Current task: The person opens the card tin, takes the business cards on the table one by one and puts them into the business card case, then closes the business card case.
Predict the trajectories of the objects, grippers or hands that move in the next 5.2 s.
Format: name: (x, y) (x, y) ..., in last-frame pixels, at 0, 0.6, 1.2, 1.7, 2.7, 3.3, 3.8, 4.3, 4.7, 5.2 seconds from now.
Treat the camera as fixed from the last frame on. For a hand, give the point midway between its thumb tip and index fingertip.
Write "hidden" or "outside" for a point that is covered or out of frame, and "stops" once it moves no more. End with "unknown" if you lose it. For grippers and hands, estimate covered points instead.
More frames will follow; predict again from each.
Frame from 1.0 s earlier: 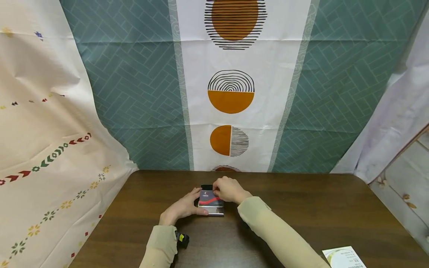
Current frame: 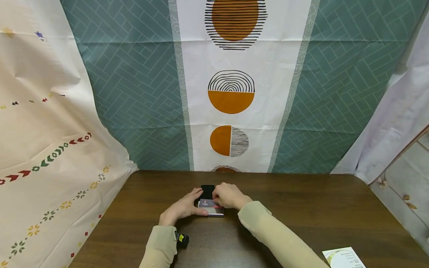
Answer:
white business card with yellow-green arc: (344, 259) (344, 259) (344, 259) (344, 259) (344, 259) (340, 260) (340, 259) (312, 234) (279, 219) (246, 196)
right hand: (212, 203) (213, 204) (218, 197) (249, 207) (327, 241) (338, 258) (336, 257) (310, 228) (275, 212) (243, 192)

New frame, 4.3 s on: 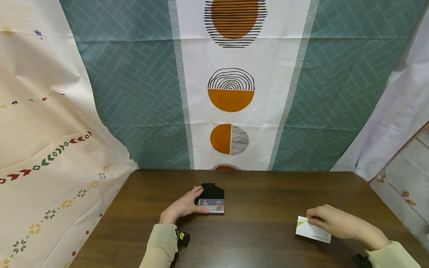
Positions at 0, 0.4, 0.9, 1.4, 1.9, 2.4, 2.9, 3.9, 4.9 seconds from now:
white business card with yellow-green arc: (313, 230) (279, 215) (246, 193) (229, 188) (214, 191) (212, 194) (212, 199) (210, 203) (207, 203)
right hand: (310, 225) (276, 210) (244, 190) (226, 184) (211, 186) (207, 189) (208, 196) (208, 202) (209, 202)

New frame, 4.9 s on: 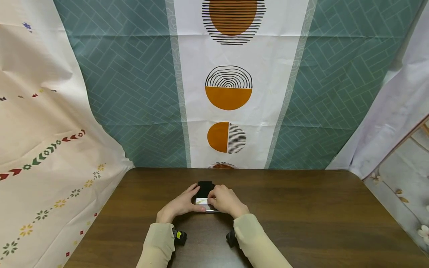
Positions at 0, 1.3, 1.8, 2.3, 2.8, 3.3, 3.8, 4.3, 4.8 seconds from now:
left hand: (201, 197) (201, 191) (201, 188) (200, 186) (197, 182) (197, 182) (198, 194) (199, 202) unknown
right hand: (206, 201) (207, 202) (209, 200) (214, 197) (220, 191) (220, 191) (218, 194) (216, 200) unknown

